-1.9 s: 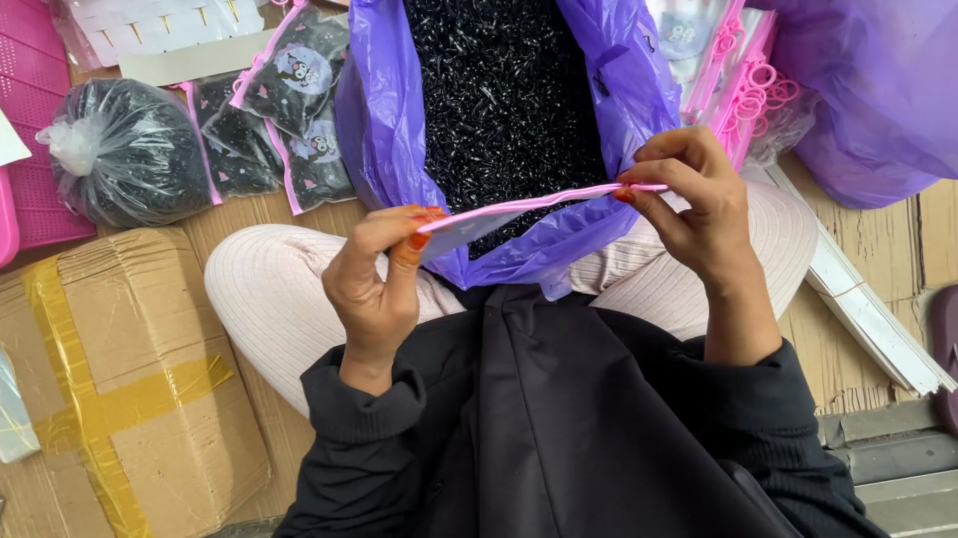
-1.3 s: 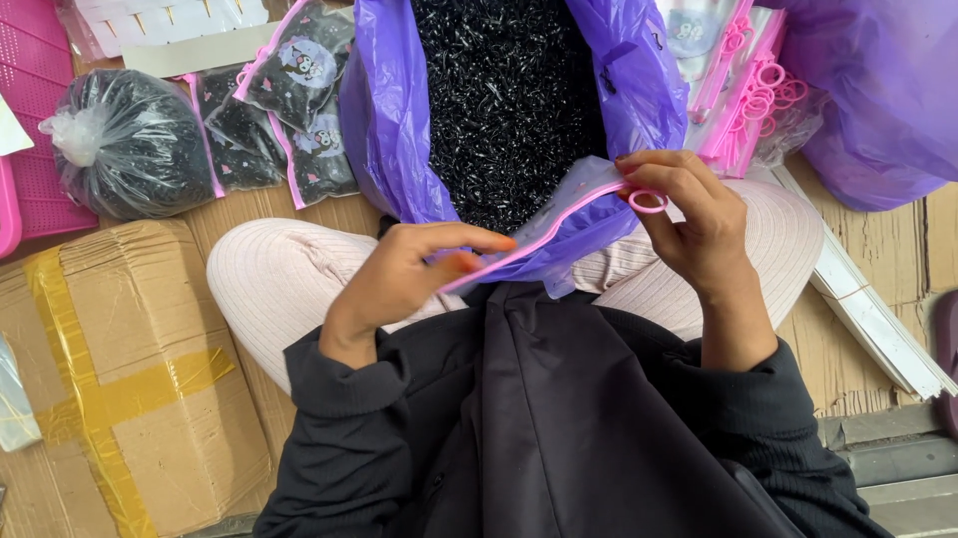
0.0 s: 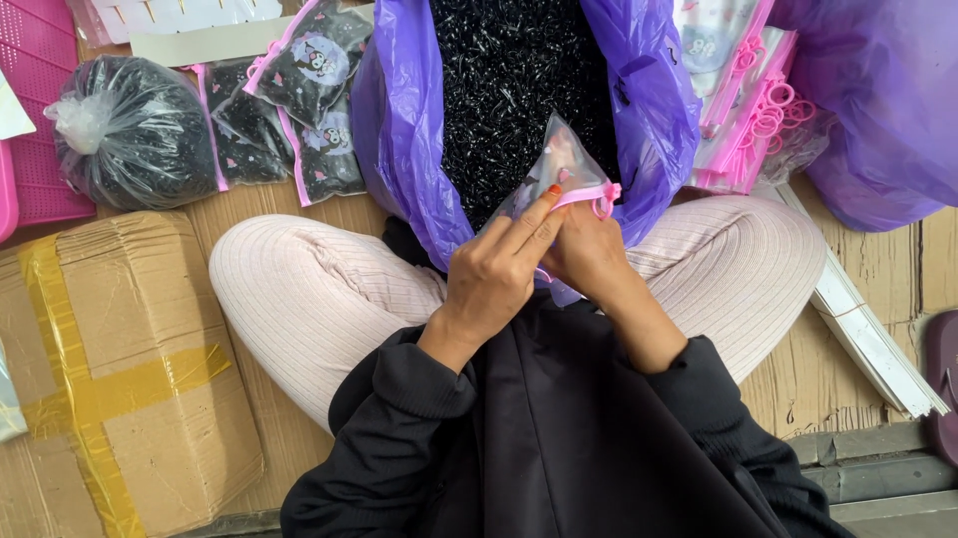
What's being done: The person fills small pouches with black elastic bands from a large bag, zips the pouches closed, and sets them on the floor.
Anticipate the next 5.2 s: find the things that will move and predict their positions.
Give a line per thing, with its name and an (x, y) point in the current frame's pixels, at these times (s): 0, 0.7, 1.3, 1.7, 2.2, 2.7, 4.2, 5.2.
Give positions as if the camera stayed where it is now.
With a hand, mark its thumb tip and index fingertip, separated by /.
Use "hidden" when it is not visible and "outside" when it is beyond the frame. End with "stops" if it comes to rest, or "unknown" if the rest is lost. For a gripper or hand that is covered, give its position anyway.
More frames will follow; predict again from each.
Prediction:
clear pouch with pink zipper: (557, 187) (455, 155) (530, 108) (529, 112) (524, 137) (539, 140) (512, 146) (513, 152)
left hand: (534, 230)/(563, 207) (411, 188)/(419, 126) (523, 149)/(525, 91) (548, 172)/(569, 124) (492, 117)/(501, 98) (511, 128)/(520, 107) (490, 152)/(494, 129) (484, 146)/(506, 132)
right hand: (541, 243)/(554, 189) (503, 216)/(497, 156) (571, 158)/(551, 121) (564, 151)/(554, 121) (528, 144)/(524, 120) (534, 132)/(514, 103) (606, 106)/(578, 90) (590, 98)/(587, 81)

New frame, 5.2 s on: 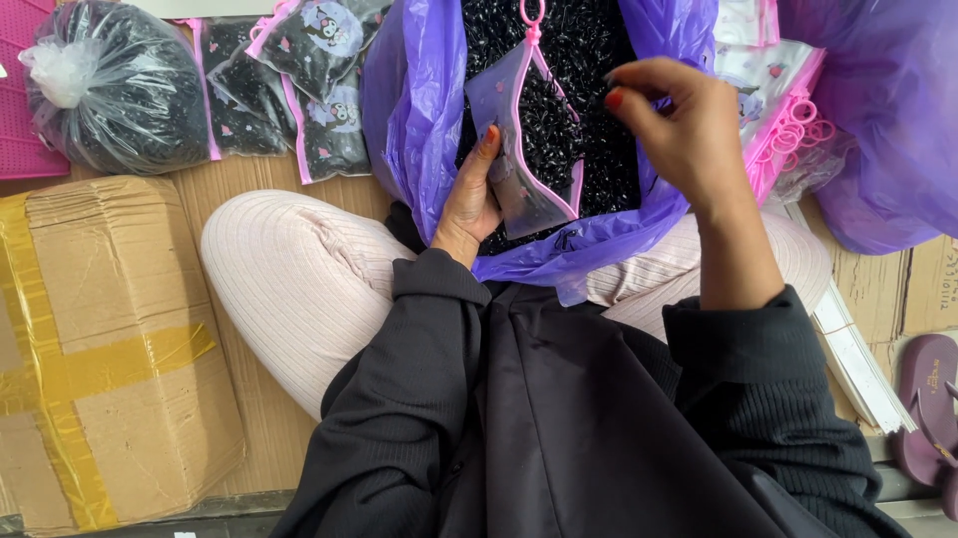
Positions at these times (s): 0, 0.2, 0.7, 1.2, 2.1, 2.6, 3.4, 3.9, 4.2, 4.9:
clear pouch with pink zipper: (521, 142) (521, 138) (515, 142) (516, 143) (535, 143) (537, 141) (530, 131) (530, 131) (516, 112) (534, 135)
left hand: (493, 134)/(514, 121) (501, 133)/(529, 120) (486, 138)/(507, 123) (484, 140)/(501, 126) (516, 150)/(515, 134) (520, 151)/(520, 129) (524, 132)/(531, 110) (521, 130)/(528, 113) (506, 118)/(504, 96) (521, 130)/(525, 110)
right hand: (610, 94)/(609, 75) (547, 160)/(534, 123) (617, 112)/(598, 107) (629, 124)/(608, 102) (602, 122)/(578, 90) (611, 126)/(584, 116) (562, 157)/(562, 132) (564, 169)/(558, 74) (600, 166)/(598, 158) (572, 157)/(587, 96)

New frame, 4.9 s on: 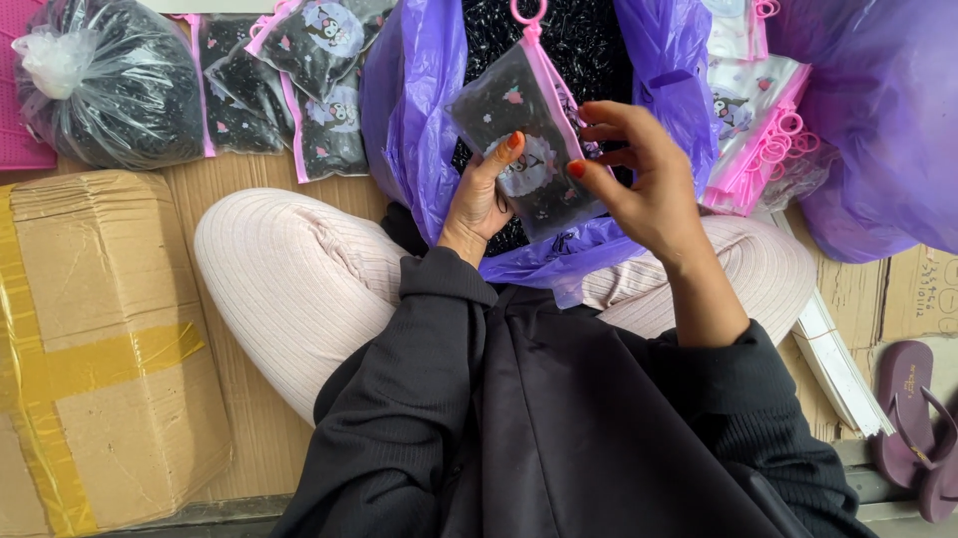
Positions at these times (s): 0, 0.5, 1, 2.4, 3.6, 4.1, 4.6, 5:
clear pouch with pink zipper: (533, 140) (528, 144) (548, 144) (530, 166) (507, 150) (545, 156) (553, 141) (531, 156)
left hand: (520, 136)/(523, 117) (515, 138)/(521, 126) (482, 116)/(490, 82) (468, 116)/(493, 130) (435, 105)/(438, 110) (505, 162)/(485, 127) (480, 144)/(534, 116) (501, 166)/(541, 113)
right hand: (570, 162)/(587, 104) (569, 179)/(592, 117) (605, 166)/(607, 132) (596, 138)/(608, 137) (568, 160)/(569, 114) (592, 170)/(592, 168) (562, 168)/(586, 93) (561, 153)/(547, 107)

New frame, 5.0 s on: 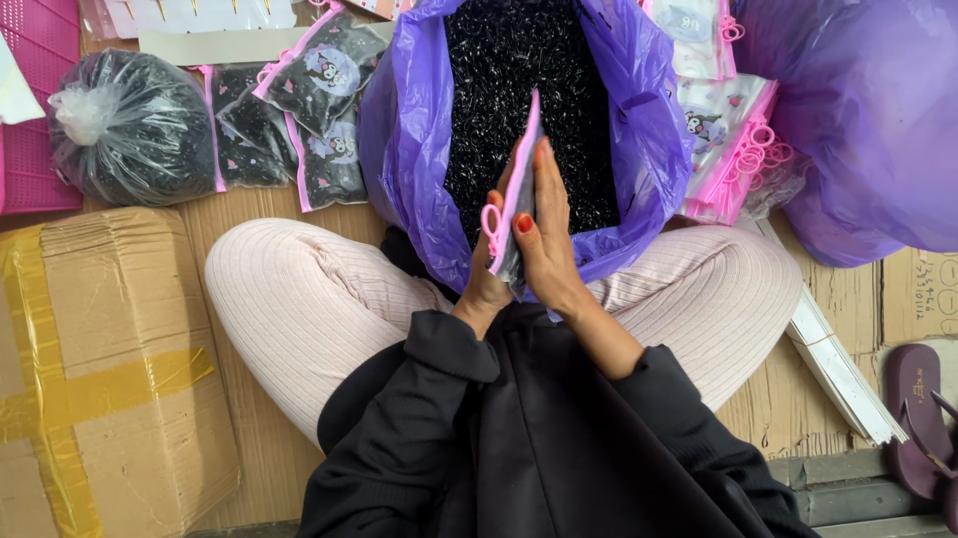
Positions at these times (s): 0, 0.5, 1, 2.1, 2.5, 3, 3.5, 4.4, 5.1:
clear pouch with pink zipper: (518, 187) (515, 203) (536, 202) (546, 216) (550, 216) (560, 211) (526, 171) (526, 199) (525, 212)
left hand: (489, 197)/(525, 147) (383, 189)/(466, 158) (483, 188)/(489, 192) (539, 210)/(519, 185) (549, 221)/(531, 212) (558, 243)/(546, 225) (518, 195)/(516, 191) (502, 195)/(506, 133) (445, 182)/(491, 130)
right hand: (546, 183)/(532, 141) (576, 176)/(581, 166) (579, 189)/(582, 185) (540, 207)/(548, 190) (546, 186)/(554, 175) (576, 148)/(578, 159) (534, 210)/(542, 202) (546, 255)/(530, 187) (517, 245)/(538, 149)

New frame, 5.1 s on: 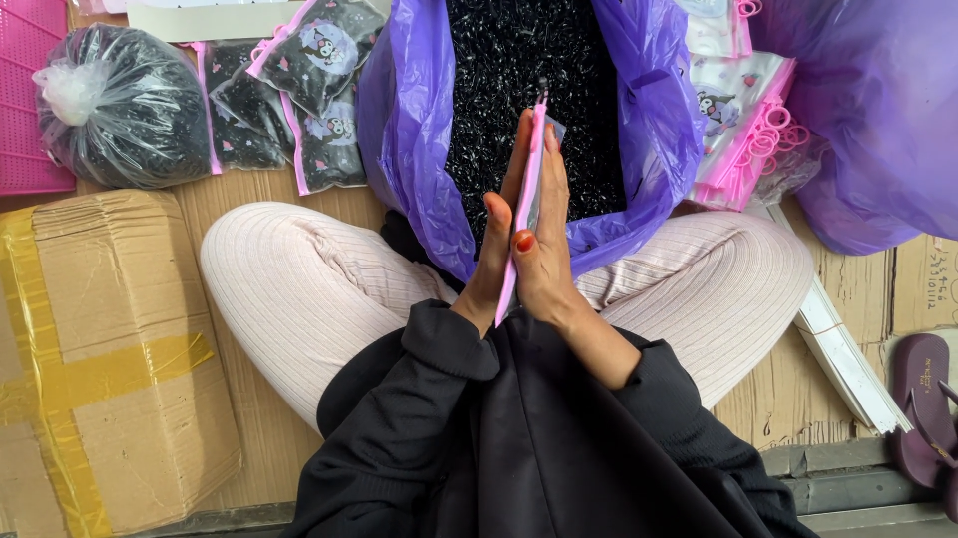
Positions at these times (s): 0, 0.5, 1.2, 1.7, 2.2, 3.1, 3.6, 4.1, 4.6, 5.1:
clear pouch with pink zipper: (528, 202) (508, 212) (537, 195) (557, 206) (557, 195) (561, 198) (560, 197) (543, 200) (527, 176) (476, 156)
left hand: (446, 171)/(494, 116) (398, 167)/(523, 161) (442, 151)/(416, 112) (542, 177)/(546, 179) (527, 183)/(527, 178) (537, 179)/(535, 185) (535, 181)/(533, 186) (519, 174)/(515, 184) (505, 196)/(487, 165) (416, 168)/(435, 177)
right hand: (520, 237)/(543, 137) (569, 148)/(569, 144) (610, 166)/(595, 172) (597, 174)/(578, 186) (605, 175)/(603, 151) (612, 194)/(605, 171) (611, 181)/(599, 159) (614, 188)/(603, 127) (579, 176)/(580, 160) (685, 152)/(643, 131)

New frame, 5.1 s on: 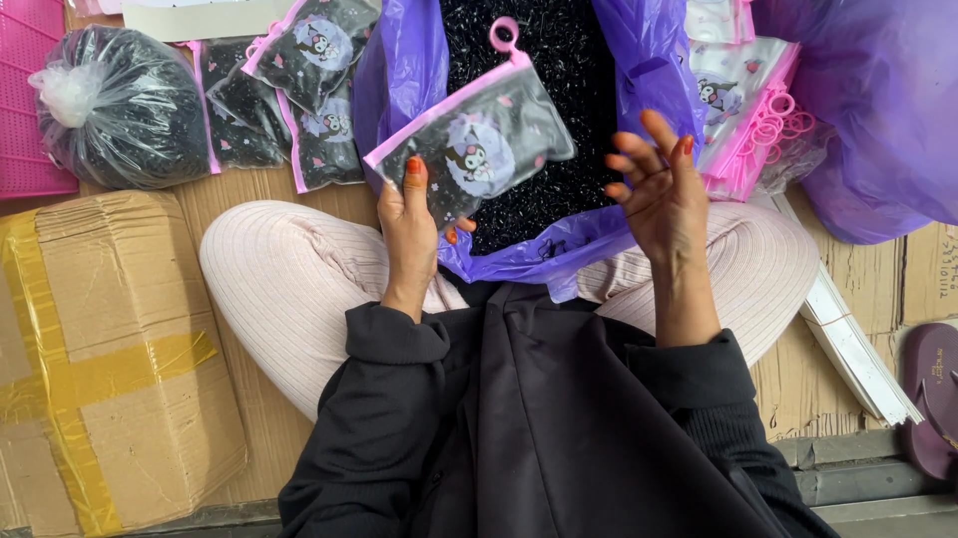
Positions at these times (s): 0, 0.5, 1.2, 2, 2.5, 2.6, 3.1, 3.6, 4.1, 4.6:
clear pouch with pink zipper: (473, 146) (555, 156) (542, 174) (541, 199) (577, 191) (578, 196) (563, 215) (524, 202) (523, 188) (244, 50)
left hand: (413, 160)/(432, 168) (461, 169)/(462, 155) (513, 224)/(538, 127) (540, 207)/(525, 166) (550, 217)/(551, 212) (561, 224)/(560, 216) (545, 197)/(540, 169) (467, 130)/(475, 162) (504, 171)/(509, 172) (258, 95)/(214, 52)
right hand: (687, 138)/(644, 117) (594, 156)/(587, 155) (562, 182)/(547, 118) (556, 170)/(561, 149) (608, 126)/(595, 148) (580, 139)/(586, 147) (557, 153)/(568, 167) (529, 273)/(529, 245) (537, 272)/(535, 230) (590, 239)/(572, 204)

